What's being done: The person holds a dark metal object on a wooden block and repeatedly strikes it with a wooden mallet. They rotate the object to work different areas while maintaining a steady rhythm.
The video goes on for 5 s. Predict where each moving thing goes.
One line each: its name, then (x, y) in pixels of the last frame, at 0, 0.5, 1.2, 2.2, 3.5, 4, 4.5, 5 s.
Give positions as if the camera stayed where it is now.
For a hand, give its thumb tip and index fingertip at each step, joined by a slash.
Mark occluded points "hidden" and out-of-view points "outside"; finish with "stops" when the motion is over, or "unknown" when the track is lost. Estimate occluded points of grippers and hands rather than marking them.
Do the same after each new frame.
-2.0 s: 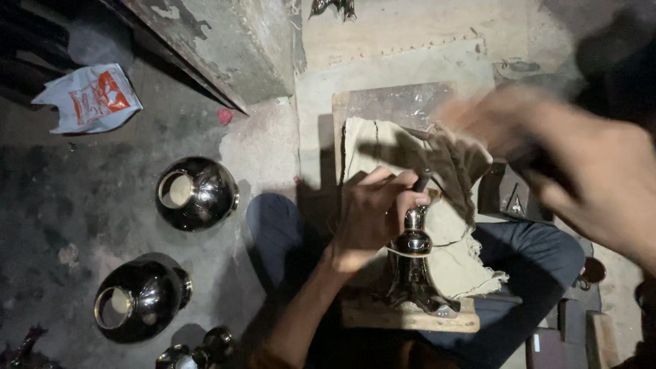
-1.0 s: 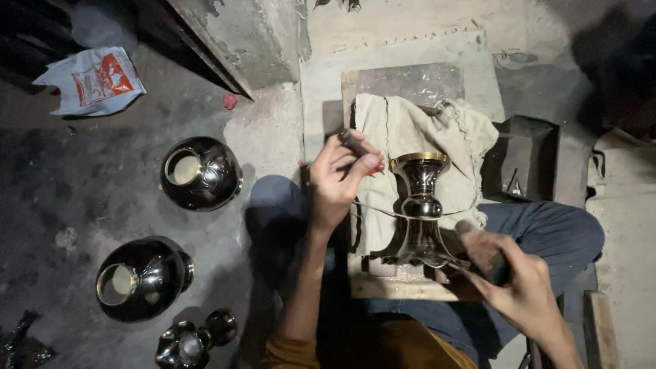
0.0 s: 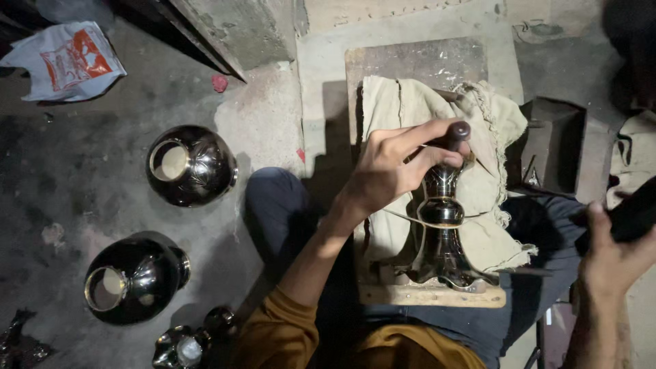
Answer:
wooden mallet: (630, 220) (628, 154) (590, 121) (450, 117) (513, 89) (572, 89) (489, 126) (612, 100)
dark engraving chisel: (456, 139) (467, 144) (480, 154) (432, 150) (419, 158) (432, 152) (447, 155) (474, 144)
left hand: (452, 153)/(466, 130) (462, 164)/(475, 131) (433, 156)/(460, 147) (432, 163)/(439, 162) (423, 165)/(423, 150) (443, 164)/(442, 150) (438, 157)/(453, 162) (452, 154)/(464, 138)
right hand: (596, 208)/(614, 202) (584, 162)/(573, 181) (566, 148)/(552, 131) (542, 106)/(472, 77) (551, 136)/(533, 56) (562, 132)/(567, 69) (566, 141)/(535, 83) (556, 146)/(555, 78)

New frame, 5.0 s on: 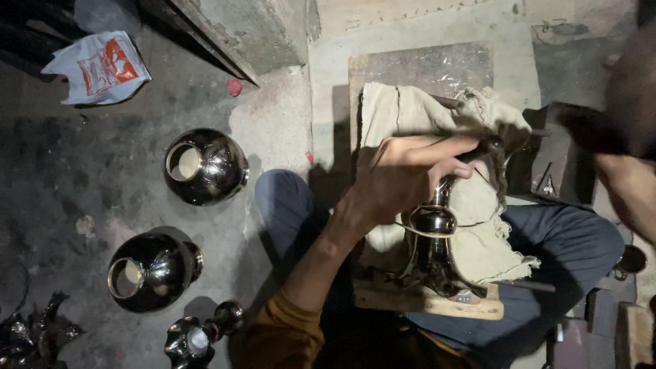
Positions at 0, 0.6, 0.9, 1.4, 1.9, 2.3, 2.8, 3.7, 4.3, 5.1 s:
wooden mallet: (627, 108) (521, 121) (591, 109) (640, 99) (543, 129) (568, 128) (587, 139) (462, 136) (507, 90) (571, 104)
dark engraving chisel: (479, 152) (461, 143) (452, 147) (460, 149) (457, 156) (494, 153) (469, 138) (427, 173) (433, 158) (489, 146)
left hand: (455, 161)/(468, 145) (469, 152)/(474, 148) (445, 166)/(454, 165) (457, 160)/(450, 150) (437, 159)/(466, 166) (486, 170)/(501, 142) (468, 160)/(469, 151) (434, 168)/(445, 169) (435, 163)/(448, 167) (470, 166)/(487, 134)
right hand: (567, 155)/(565, 84) (550, 164)/(555, 99) (550, 154)/(573, 123) (564, 150)/(578, 97) (561, 157)/(563, 85) (578, 157)/(601, 95) (549, 170)/(583, 149) (549, 141)/(496, 75) (554, 131)/(549, 23) (576, 144)/(586, 70)

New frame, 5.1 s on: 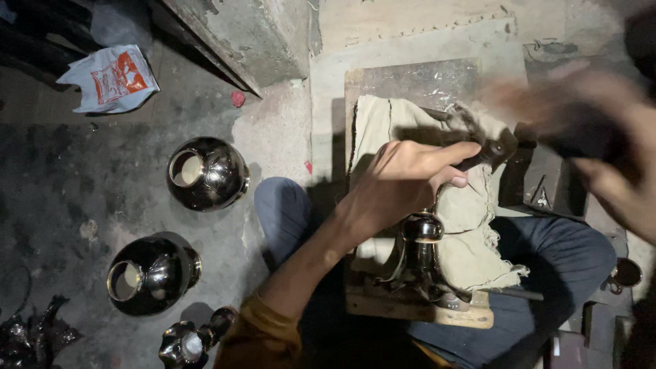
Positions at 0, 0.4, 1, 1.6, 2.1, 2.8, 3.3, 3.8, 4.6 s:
wooden mallet: (559, 118) (555, 144) (604, 193) (628, 124) (448, 109) (457, 107) (508, 69) (480, 131) (628, 169)
dark engraving chisel: (479, 157) (488, 161) (485, 168) (423, 160) (419, 165) (413, 162) (416, 160) (435, 163) (494, 173)
left hand: (460, 176)/(477, 146) (475, 176)/(492, 145) (472, 179)/(495, 161) (429, 178)/(438, 179) (425, 175)/(435, 179) (429, 174)/(417, 160) (428, 173)/(421, 158) (434, 173)/(439, 171) (436, 182)/(490, 161)
right hand: (565, 156)/(571, 86) (553, 176)/(591, 114) (547, 209)/(595, 188) (575, 140)/(587, 107) (517, 146)/(466, 96) (516, 123)/(481, 45) (538, 107)/(539, 22) (545, 147)/(500, 87) (568, 211)/(605, 160)

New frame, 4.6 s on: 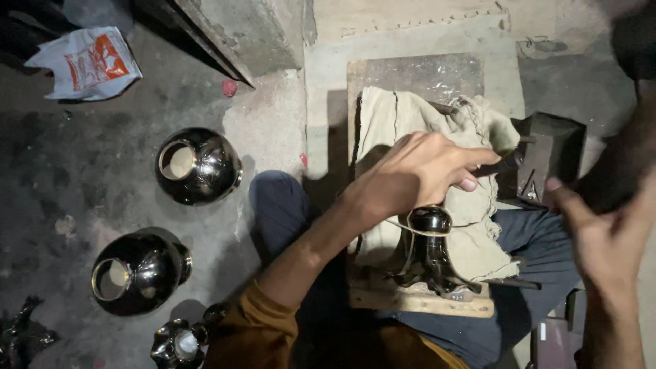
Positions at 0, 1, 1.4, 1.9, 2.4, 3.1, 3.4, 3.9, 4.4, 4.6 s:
wooden mallet: (618, 164) (650, 126) (536, 115) (442, 125) (372, 108) (587, 94) (596, 124) (619, 144) (542, 151) (615, 120)
dark engraving chisel: (492, 167) (458, 155) (453, 166) (413, 158) (392, 162) (440, 153) (471, 158) (476, 167) (462, 166) (447, 157)
left hand: (435, 176)/(487, 155) (448, 169)/(464, 134) (445, 170)/(455, 155) (419, 165)/(425, 166) (412, 168)/(402, 160) (433, 166)/(440, 148) (445, 169)/(470, 141) (452, 169)/(470, 158) (442, 172)/(459, 169) (437, 177)/(444, 170)
right hand: (560, 204)/(597, 155) (578, 170)/(603, 158) (533, 133)/(550, 96) (536, 99)/(463, 90) (491, 52)/(396, 69) (560, 157)/(560, 95) (571, 172)/(574, 123) (575, 186)/(570, 134) (563, 178)/(554, 113) (549, 152)/(538, 88)

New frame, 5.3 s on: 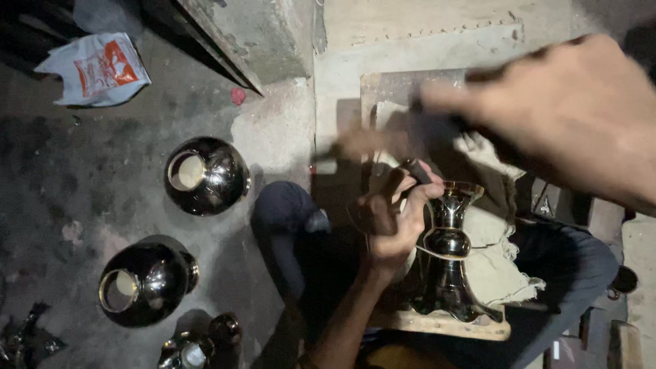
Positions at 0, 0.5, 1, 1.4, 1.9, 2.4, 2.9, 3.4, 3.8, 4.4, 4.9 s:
wooden mallet: (405, 135) (443, 128) (582, 110) (644, 112) (557, 168) (648, 201) (628, 141) (648, 141) (543, 152) (451, 137) (438, 164)
dark engraving chisel: (417, 172) (410, 184) (465, 173) (472, 172) (491, 181) (502, 195) (483, 173) (484, 175) (469, 178) (433, 175) (422, 194)
left hand: (428, 180)/(436, 186) (431, 188)/(420, 180) (459, 188)/(472, 178) (465, 195)/(464, 196) (471, 199)/(487, 179) (476, 207)/(501, 185) (466, 191)/(473, 195) (463, 197)/(465, 193) (465, 197)/(464, 187) (434, 191)/(444, 187) (435, 200)/(433, 199)
right hand: (512, 100)/(442, 81) (535, 105)/(438, 78) (601, 169)/(608, 93) (590, 168)/(594, 116) (597, 217)/(591, 151) (593, 242)/(599, 181) (589, 180)/(604, 137) (577, 153)/(594, 130) (589, 163)/(563, 112) (548, 147)/(482, 99) (548, 127)/(466, 127)

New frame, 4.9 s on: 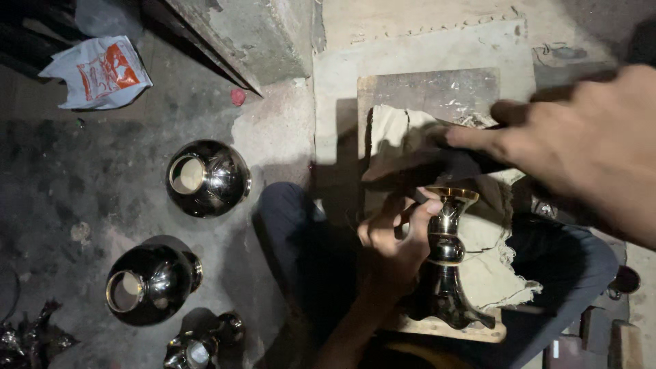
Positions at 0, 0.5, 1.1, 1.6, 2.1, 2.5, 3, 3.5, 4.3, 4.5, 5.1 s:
wooden mallet: (436, 166) (544, 167) (651, 266) (521, 239) (534, 265) (633, 252) (601, 176) (551, 114) (586, 149) (582, 195) (641, 262)
dark engraving chisel: (419, 197) (359, 209) (326, 229) (327, 239) (334, 227) (433, 225) (456, 221) (446, 220) (458, 239) (465, 240) (398, 203)
left hand: (433, 202)/(430, 202) (369, 215)/(360, 188) (337, 230)/(328, 215) (335, 242)/(326, 226) (343, 224)/(338, 216) (449, 255)/(456, 223) (456, 245)/(467, 216) (454, 249)/(460, 223) (455, 259)/(468, 249) (459, 259)/(475, 234) (412, 211)/(415, 194)
right hand: (545, 130)/(464, 129) (556, 207)/(563, 145) (597, 251)/(614, 248) (479, 273)/(513, 251) (488, 285)/(500, 270) (587, 252)/(594, 252) (556, 238)/(571, 205) (518, 172)/(530, 105) (539, 214)/(507, 171) (548, 238)/(519, 192) (561, 319)/(581, 289)

